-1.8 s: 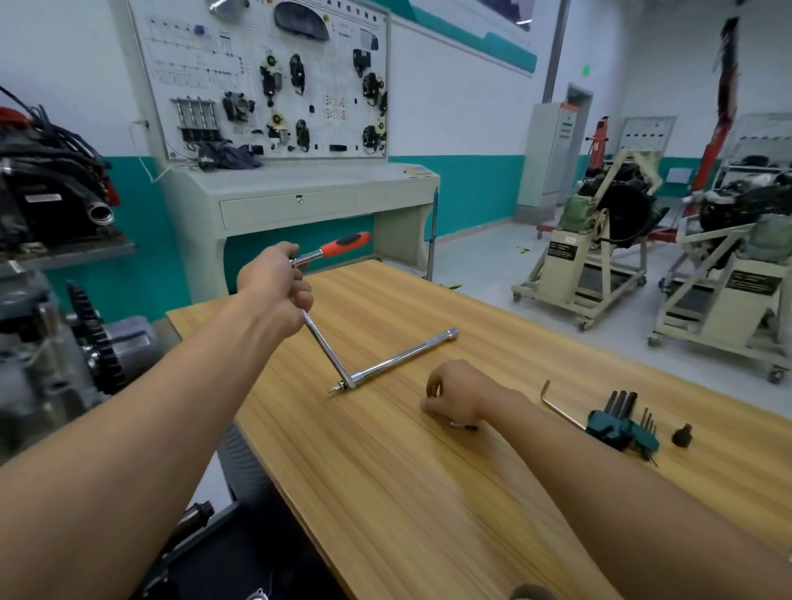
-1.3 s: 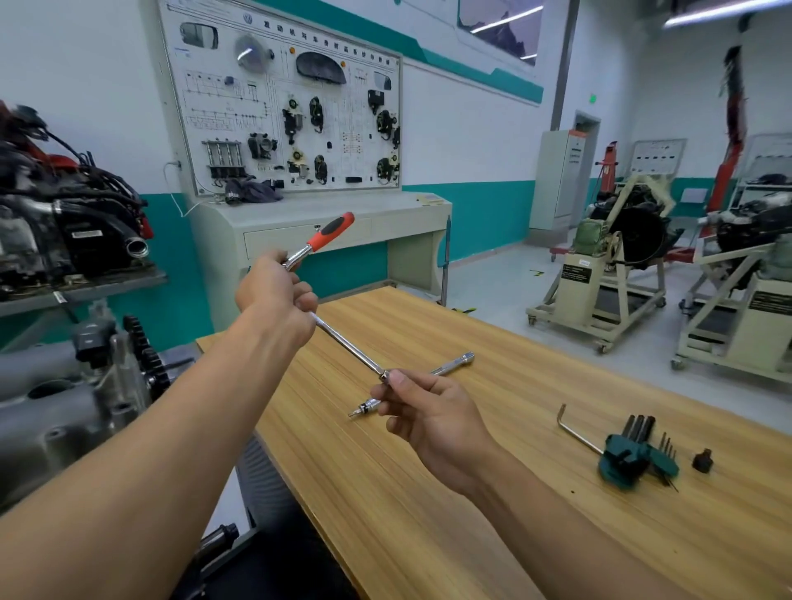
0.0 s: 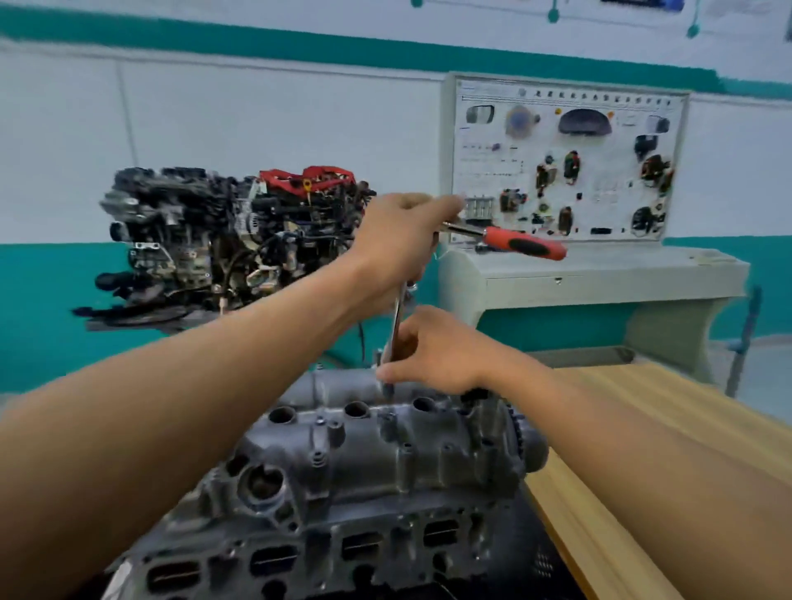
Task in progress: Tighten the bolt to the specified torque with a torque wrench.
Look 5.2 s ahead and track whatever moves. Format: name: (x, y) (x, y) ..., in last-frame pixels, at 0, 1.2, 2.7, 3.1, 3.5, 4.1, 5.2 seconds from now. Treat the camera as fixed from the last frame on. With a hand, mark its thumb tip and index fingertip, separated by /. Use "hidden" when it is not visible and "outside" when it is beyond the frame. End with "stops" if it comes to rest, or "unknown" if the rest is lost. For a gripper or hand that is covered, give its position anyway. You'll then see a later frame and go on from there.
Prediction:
red-handled ratchet wrench with extension bar: (470, 231) (435, 256) (449, 268) (437, 260) (417, 252) (442, 260) (368, 258)
left hand: (459, 198)/(449, 226) (422, 219)/(415, 264) (468, 254)/(426, 277) (432, 244)/(422, 258) (416, 244)/(397, 253) (435, 243)/(437, 272) (359, 237)/(358, 270)
right hand: (374, 370)/(397, 375) (373, 387)/(391, 387) (371, 392)/(385, 383) (373, 317)/(388, 348) (388, 321)/(395, 345) (378, 314)/(391, 341) (295, 393)/(313, 403)

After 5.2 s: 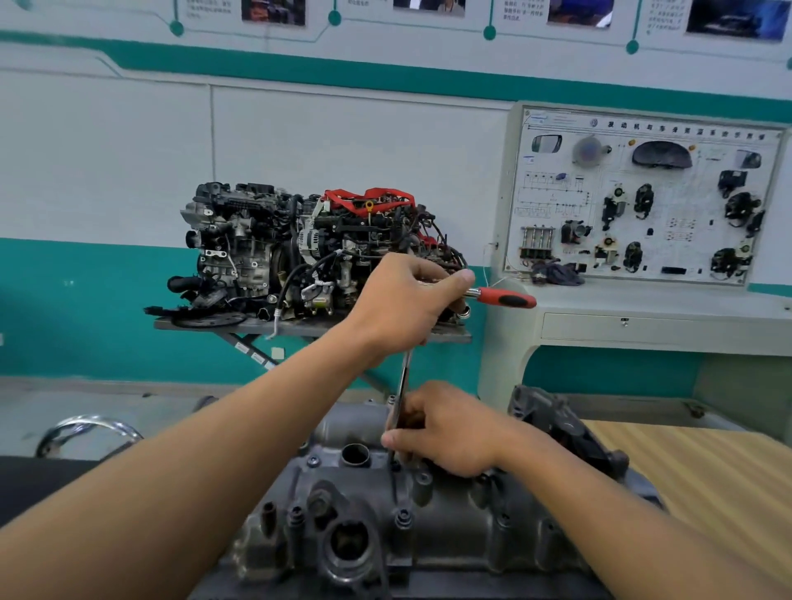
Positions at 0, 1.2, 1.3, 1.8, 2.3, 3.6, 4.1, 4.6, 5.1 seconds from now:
red-handled ratchet wrench with extension bar: (473, 293) (473, 301) (465, 301) (457, 288) (482, 297) (392, 284) (360, 291) (361, 233) (287, 266)
left hand: (468, 270)/(462, 306) (463, 251)/(456, 301) (457, 249)/(454, 297) (462, 267)/(448, 293) (477, 288)/(461, 302) (386, 259)/(377, 297) (353, 278)/(354, 293) (354, 221)/(350, 239) (277, 245)/(277, 271)
right hand: (378, 433)/(395, 445) (379, 434)/(406, 453) (378, 432)/(402, 450) (382, 428)/(411, 449) (380, 425)/(408, 446) (298, 434)/(318, 449) (289, 430)/(317, 444) (267, 389)/(291, 416) (208, 426)/(231, 441)

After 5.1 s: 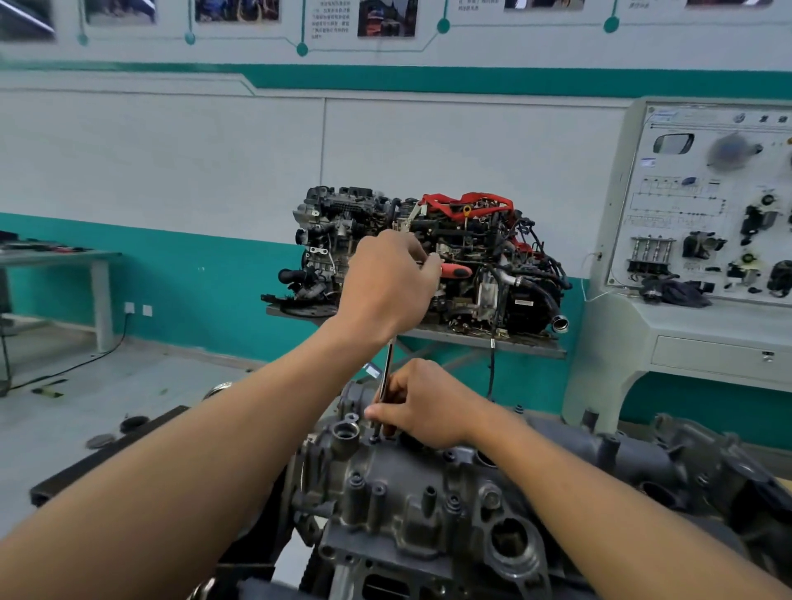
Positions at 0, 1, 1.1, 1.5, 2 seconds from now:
red-handled ratchet wrench with extension bar: (442, 270) (467, 283) (458, 281) (550, 168) outside
left hand: (435, 250)/(430, 273) (455, 269)/(447, 296) (449, 266)/(436, 290) (535, 140)/(551, 176) outside
right hand: (363, 407)/(382, 424) (358, 406)/(390, 425) (357, 407)/(390, 423) (539, 348)/(549, 398) unknown

